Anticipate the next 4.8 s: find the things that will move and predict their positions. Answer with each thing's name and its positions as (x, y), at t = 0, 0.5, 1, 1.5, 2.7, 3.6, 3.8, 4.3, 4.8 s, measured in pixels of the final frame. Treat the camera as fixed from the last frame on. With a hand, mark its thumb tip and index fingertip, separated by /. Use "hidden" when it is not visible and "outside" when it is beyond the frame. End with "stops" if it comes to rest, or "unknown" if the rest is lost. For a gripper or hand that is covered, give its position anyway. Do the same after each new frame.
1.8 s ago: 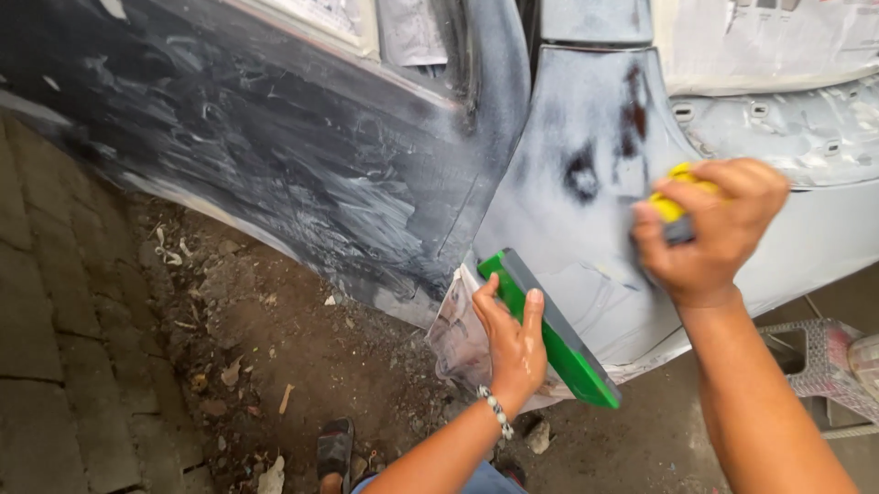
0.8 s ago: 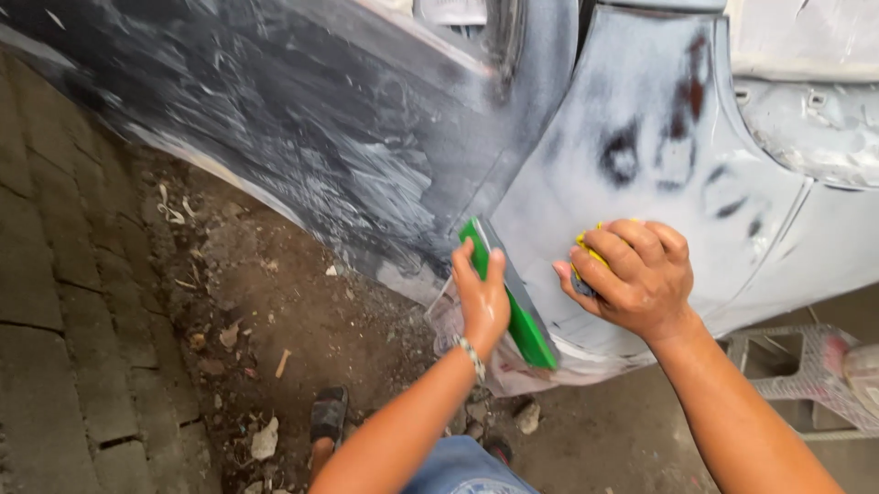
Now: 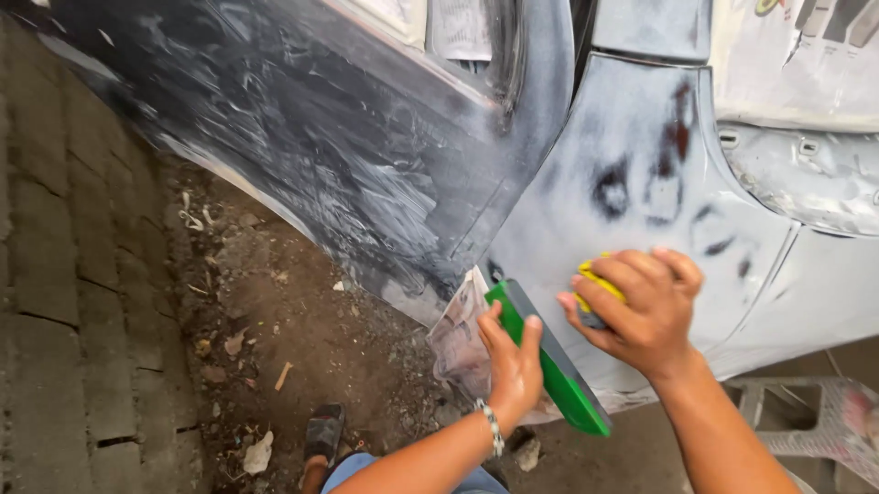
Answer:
green sanding block with sandpaper: (549, 357) (614, 378) (587, 354) (599, 380) (601, 359) (609, 343) (553, 296) (609, 339) (571, 290)
yellow and gray rag: (596, 288) (711, 281) (722, 289) (706, 284) (708, 284) (716, 282) (709, 281) (720, 288) (708, 265)
left hand: (536, 321)/(502, 304) (589, 340)/(538, 325) (569, 328)/(523, 320) (584, 349)/(540, 332) (584, 318)/(535, 300) (608, 317)/(562, 291) (586, 293)/(543, 265) (641, 350)/(608, 314) (607, 292)/(571, 265)
right hand: (561, 290)/(575, 282) (680, 282)/(702, 276) (684, 282)/(707, 284) (667, 274)/(689, 273) (673, 272)/(695, 269) (675, 276)/(699, 274) (673, 280)/(696, 278) (685, 282)/(706, 279) (682, 268)/(694, 263)

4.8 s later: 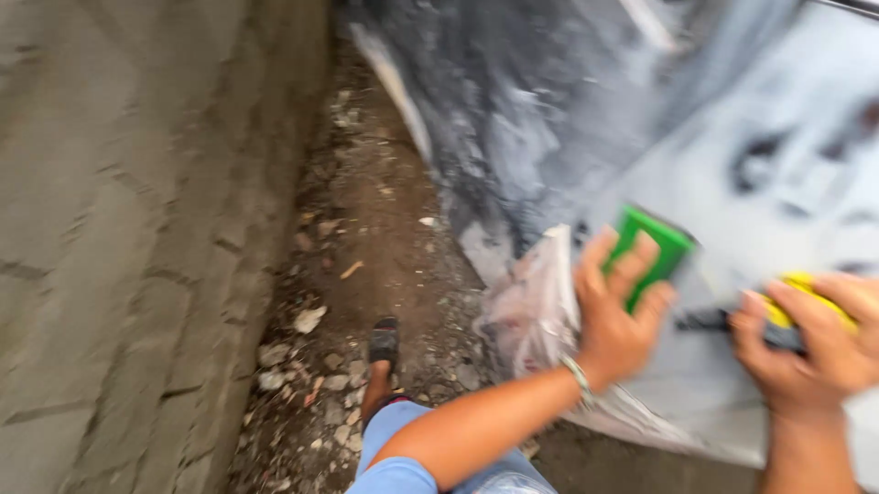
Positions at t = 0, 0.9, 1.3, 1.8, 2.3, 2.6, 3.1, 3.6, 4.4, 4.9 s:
green sanding block with sandpaper: (635, 272) (659, 334) (637, 320) (671, 307) (653, 288) (570, 261) (552, 338) (633, 359) (733, 282) (754, 266)
yellow and gray rag: (791, 310) (820, 336) (843, 354) (801, 364) (772, 343) (697, 315) (613, 329) (657, 277) (666, 122) (629, 168)
left hand: (669, 291)/(645, 247) (671, 356)/(684, 321) (656, 353)/(703, 356) (691, 330)/(732, 312) (669, 327)/(710, 310) (568, 284)/(597, 204) (522, 338)/(599, 325) (643, 391)/(657, 296) (633, 187)/(669, 123) (612, 193)/(625, 170)
right hand: (760, 304)/(776, 302) (784, 316)/(805, 317) (849, 358)/(834, 338) (821, 370)/(803, 356) (763, 340)/(770, 332) (681, 306)/(715, 310) (635, 347)/(658, 318) (589, 391)/(657, 405) (680, 263)/(781, 282) (719, 246)/(832, 264)

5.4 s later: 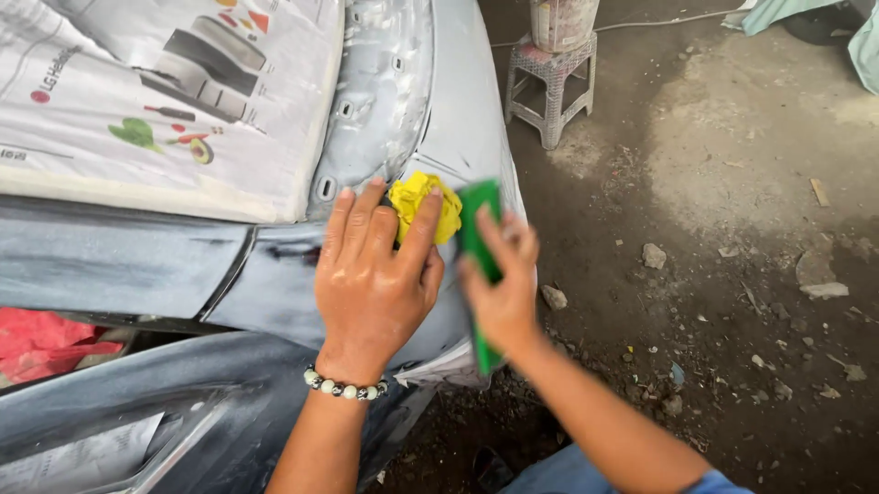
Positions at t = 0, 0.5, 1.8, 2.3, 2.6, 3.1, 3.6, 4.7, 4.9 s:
green sanding block with sandpaper: (482, 274) (498, 295) (536, 299) (530, 302) (524, 300) (511, 303) (519, 302) (504, 324) (484, 338)
yellow and gray rag: (423, 209) (457, 207) (498, 202) (504, 204) (504, 203) (515, 197) (516, 199) (516, 212) (518, 223)
left hand: (425, 240)/(434, 193) (459, 235)/(465, 193) (502, 233)/(496, 205) (506, 231)/(500, 205) (506, 231)/(500, 204) (511, 220)/(510, 194) (518, 213)/(509, 196) (512, 233)/(509, 212) (508, 250)/(511, 224)
right hand: (463, 264)/(482, 212) (498, 260)/(524, 228) (522, 267)/(540, 243) (518, 271)/(537, 247) (520, 265)/(541, 246) (511, 268)/(529, 238) (515, 263)/(539, 236) (501, 297)/(534, 266) (482, 315)/(522, 270)

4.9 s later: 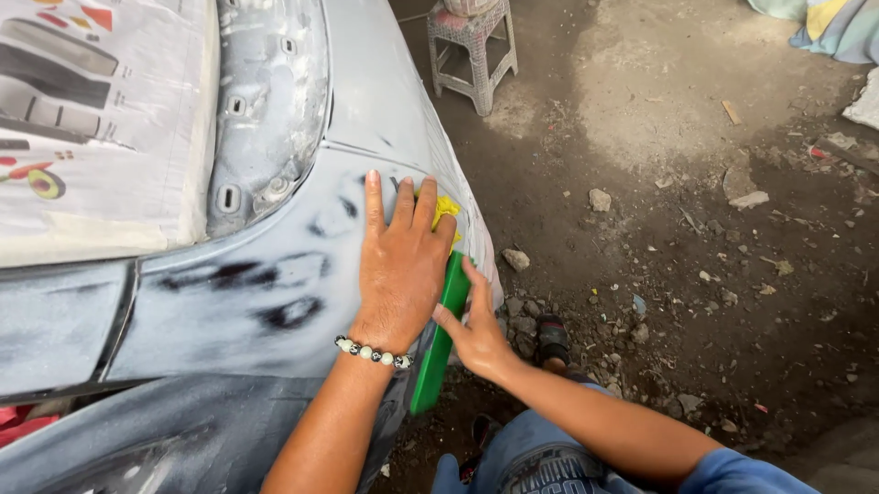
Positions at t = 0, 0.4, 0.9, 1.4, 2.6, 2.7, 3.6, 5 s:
green sanding block with sandpaper: (441, 333) (452, 333) (433, 348) (447, 358) (429, 340) (458, 298) (463, 302) (487, 293)
yellow and gray rag: (444, 214) (428, 255) (407, 267) (407, 270) (405, 267) (405, 268) (442, 203) (450, 198)
left hand: (439, 243)/(437, 216) (416, 280)/(422, 260) (404, 293)/(400, 277) (406, 296)/(401, 281) (406, 290)/(397, 280) (404, 288)/(399, 279) (442, 218)/(435, 210) (448, 215)/(444, 208)
right hand: (435, 310)/(467, 258) (449, 312)/(487, 267) (425, 330)/(459, 271) (445, 325)/(480, 289) (420, 311)/(456, 246) (449, 261)/(472, 226) (456, 272)/(474, 225) (472, 261)/(492, 221)

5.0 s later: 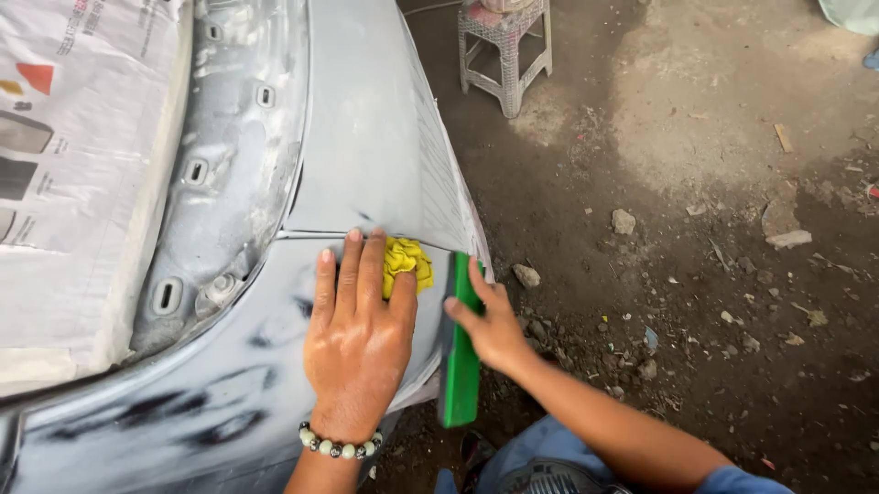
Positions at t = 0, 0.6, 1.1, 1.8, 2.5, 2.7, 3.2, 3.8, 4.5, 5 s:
green sanding block with sandpaper: (461, 339) (437, 359) (426, 369) (512, 334) (545, 355) (518, 352) (501, 435) (517, 439) (553, 372) (576, 342)
yellow and gray rag: (405, 265) (341, 295) (365, 272) (397, 266) (425, 261) (309, 297) (369, 417) (298, 386) (311, 297) (459, 284)
left hand: (401, 285)/(398, 276) (336, 315)/(347, 287) (369, 290)/(360, 269) (463, 276)/(450, 249) (408, 262)/(402, 252) (308, 304)/(281, 298) (362, 417)/(363, 423) (313, 391)/(309, 360) (327, 313)/(314, 259) (460, 301)/(454, 268)
right hand: (447, 304)/(475, 257) (431, 322)/(464, 270) (416, 338)/(443, 278) (503, 290)/(506, 265) (540, 311)/(536, 281) (513, 310)/(508, 267) (496, 395)/(499, 351) (511, 395)/(507, 355) (541, 333)/(533, 304) (563, 303)/(548, 278)

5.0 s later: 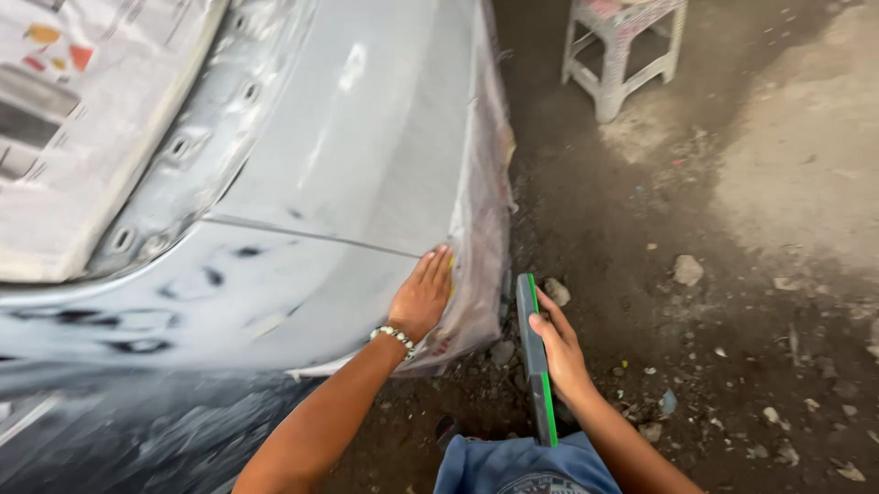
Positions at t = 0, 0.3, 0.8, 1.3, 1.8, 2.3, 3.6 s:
green sanding block with sandpaper: (537, 360) (614, 336) (673, 260) (682, 130) (645, 8) outside outside
yellow and gray rag: (448, 272) (470, 252) (598, 186) (645, 59) outside outside hidden
left hand: (444, 288)/(448, 256) (472, 254)/(471, 236) (604, 170)/(613, 177) (656, 40)/(655, 55) outside outside outside
right hand: (534, 318)/(534, 290) (624, 290)/(612, 277) (689, 208)/(666, 211) (666, 84)/(641, 104) outside outside outside

